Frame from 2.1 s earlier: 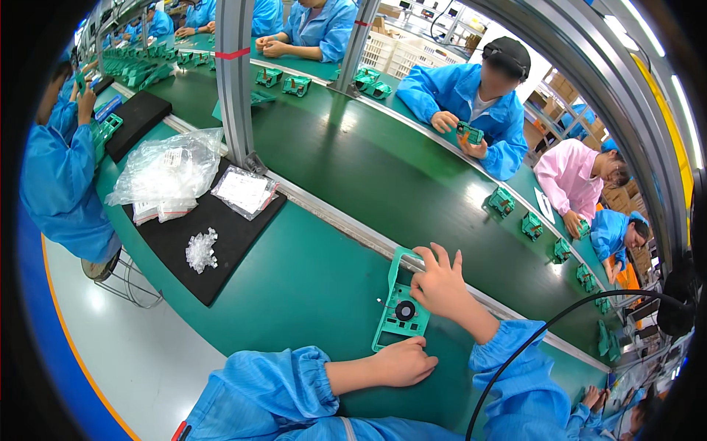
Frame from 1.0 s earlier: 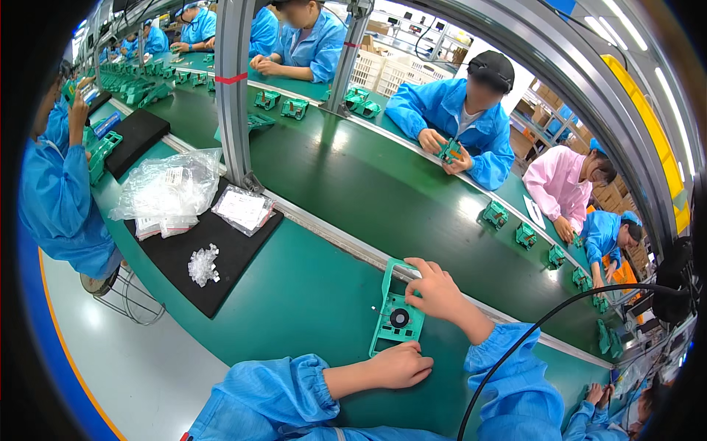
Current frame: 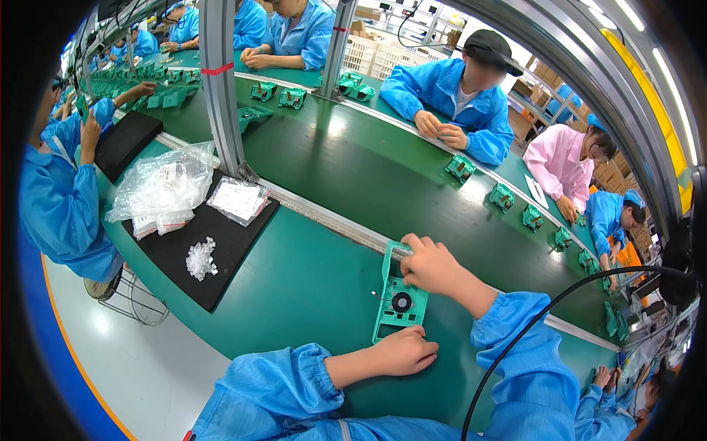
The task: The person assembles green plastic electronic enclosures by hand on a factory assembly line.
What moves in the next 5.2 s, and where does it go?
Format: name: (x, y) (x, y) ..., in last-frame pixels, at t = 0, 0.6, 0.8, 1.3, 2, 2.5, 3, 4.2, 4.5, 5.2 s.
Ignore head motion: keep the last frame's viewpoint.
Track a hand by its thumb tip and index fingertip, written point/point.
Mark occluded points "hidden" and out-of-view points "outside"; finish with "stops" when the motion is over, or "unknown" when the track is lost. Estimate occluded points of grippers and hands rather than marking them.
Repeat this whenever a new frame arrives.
green plastic enclosure shell: (401, 295) (398, 294) (415, 299) (562, 349) (576, 365) (576, 365) hidden hidden hidden hidden
green plastic enclosure shell: (253, 117) (253, 117) (253, 117) (253, 117) (253, 117) (253, 117) (253, 117) (267, 127) (267, 127) (424, 258)
left hand: (435, 358)/(429, 355) (432, 350)/(434, 348) (413, 312)/(427, 308) (383, 299)/(388, 289) (384, 289)/(390, 285) (369, 279)/(375, 282) (385, 286)/(388, 282) (258, 148)/(251, 136) (257, 147)/(249, 138) (375, 256)/(366, 242)
right hand: (410, 284)/(412, 274) (433, 277)/(424, 275) (454, 295)/(450, 289) (550, 371)/(557, 368) (390, 295)/(391, 284) (377, 283)/(381, 279) (392, 279)/(395, 278) (360, 284)/(361, 281) (358, 284)/(359, 280) (397, 304)/(403, 303)

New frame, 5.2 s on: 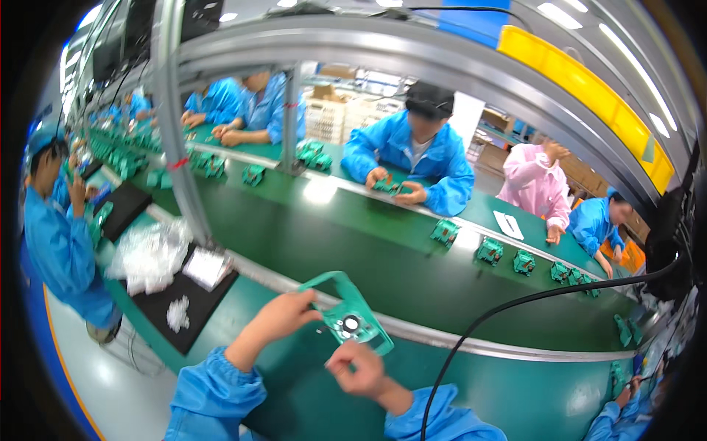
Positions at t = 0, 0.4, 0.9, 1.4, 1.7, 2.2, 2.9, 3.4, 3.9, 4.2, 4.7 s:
green plastic enclosure shell: (348, 314) (350, 376) (350, 377) (348, 376) (347, 377) (350, 377) (548, 376) (572, 396) hidden hidden hidden
left hand: (319, 316)/(312, 303) (340, 354)/(345, 333) (366, 387)/(365, 336) (365, 387)/(365, 338) (364, 387)/(365, 340) (365, 386)/(364, 337) (341, 370)/(330, 331) (325, 362)/(323, 336) (193, 314)/(183, 299) (194, 312)/(179, 293) (191, 310)/(191, 304)
right hand: (333, 357)/(338, 357) (390, 358)/(395, 355) (384, 362)/(388, 360) (381, 362)/(385, 360) (382, 359)/(386, 357) (383, 351)/(379, 344) (541, 402)/(546, 397) (485, 371)/(488, 363) outside outside outside

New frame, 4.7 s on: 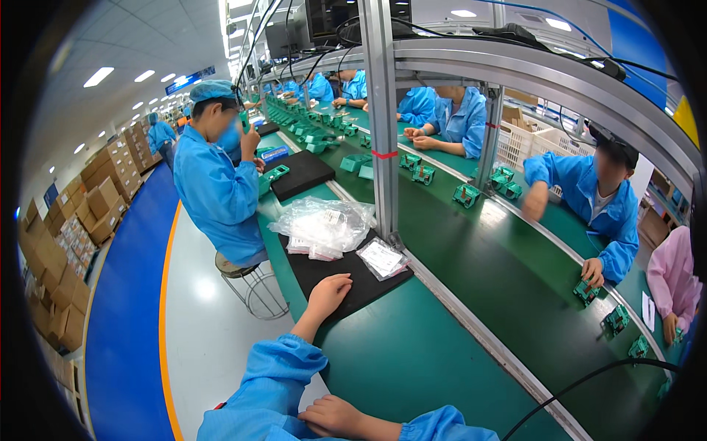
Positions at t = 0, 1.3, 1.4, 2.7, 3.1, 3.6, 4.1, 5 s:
left hand: (349, 287)/(350, 282) (350, 296)/(354, 294) (366, 302)/(369, 299) (451, 327)/(462, 328) stops
right hand: (308, 423)/(301, 416) (391, 338)/(393, 330) (403, 330)/(405, 323) (448, 330)/(455, 328) (464, 332)/(468, 329) stops

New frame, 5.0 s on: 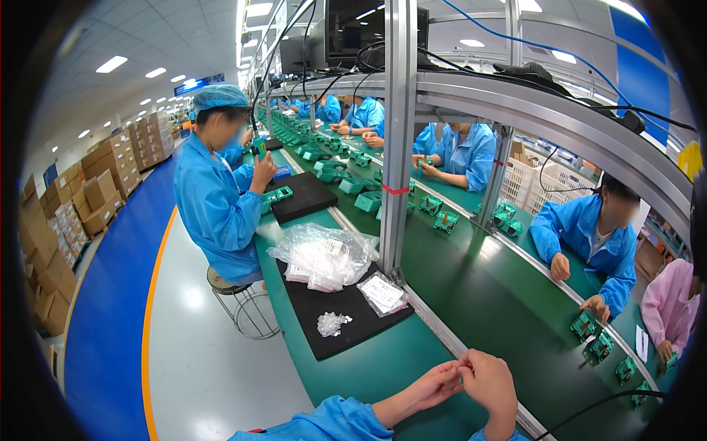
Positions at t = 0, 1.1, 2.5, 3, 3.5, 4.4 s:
left hand: (453, 367)/(466, 366) (434, 361)/(432, 365) (437, 359)/(441, 368) (421, 364)/(426, 367) stops
right hand: (464, 369)/(466, 366) (443, 365)/(449, 361) unknown

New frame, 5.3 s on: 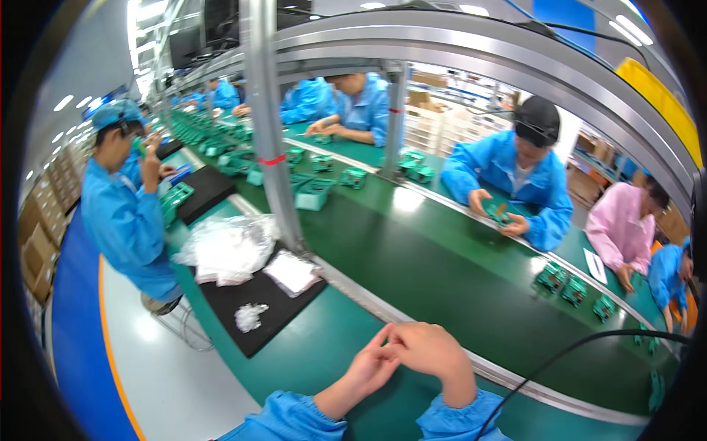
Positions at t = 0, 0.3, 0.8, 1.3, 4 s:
left hand: (392, 348)/(396, 326) (385, 339)/(400, 334) (369, 323)/(377, 320) (362, 318)/(370, 317) unknown
right hand: (394, 348)/(402, 346) (397, 343)/(400, 339) (375, 319)/(379, 319) (371, 316)/(374, 316) (384, 292)/(386, 291)

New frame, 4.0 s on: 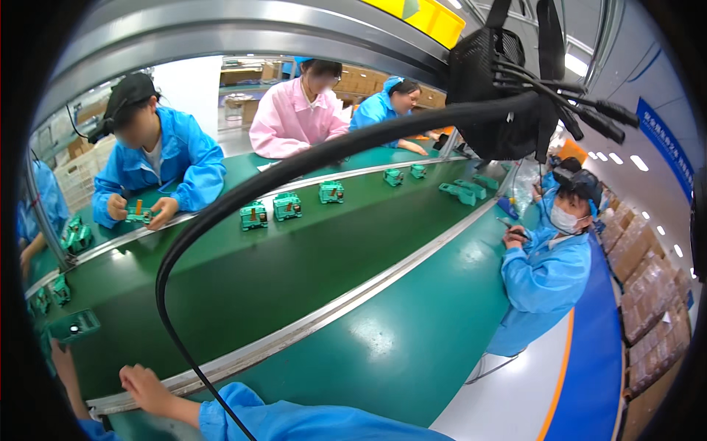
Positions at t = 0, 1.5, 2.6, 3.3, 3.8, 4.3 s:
green plastic enclosure shell: hidden outside outside outside (464, 294) (482, 304)
right hand: (137, 372)/(136, 370) (270, 411)/(274, 408) (259, 402)/(252, 401) (277, 404)/(269, 400) (467, 313)/(468, 309) (257, 402)/(249, 389)

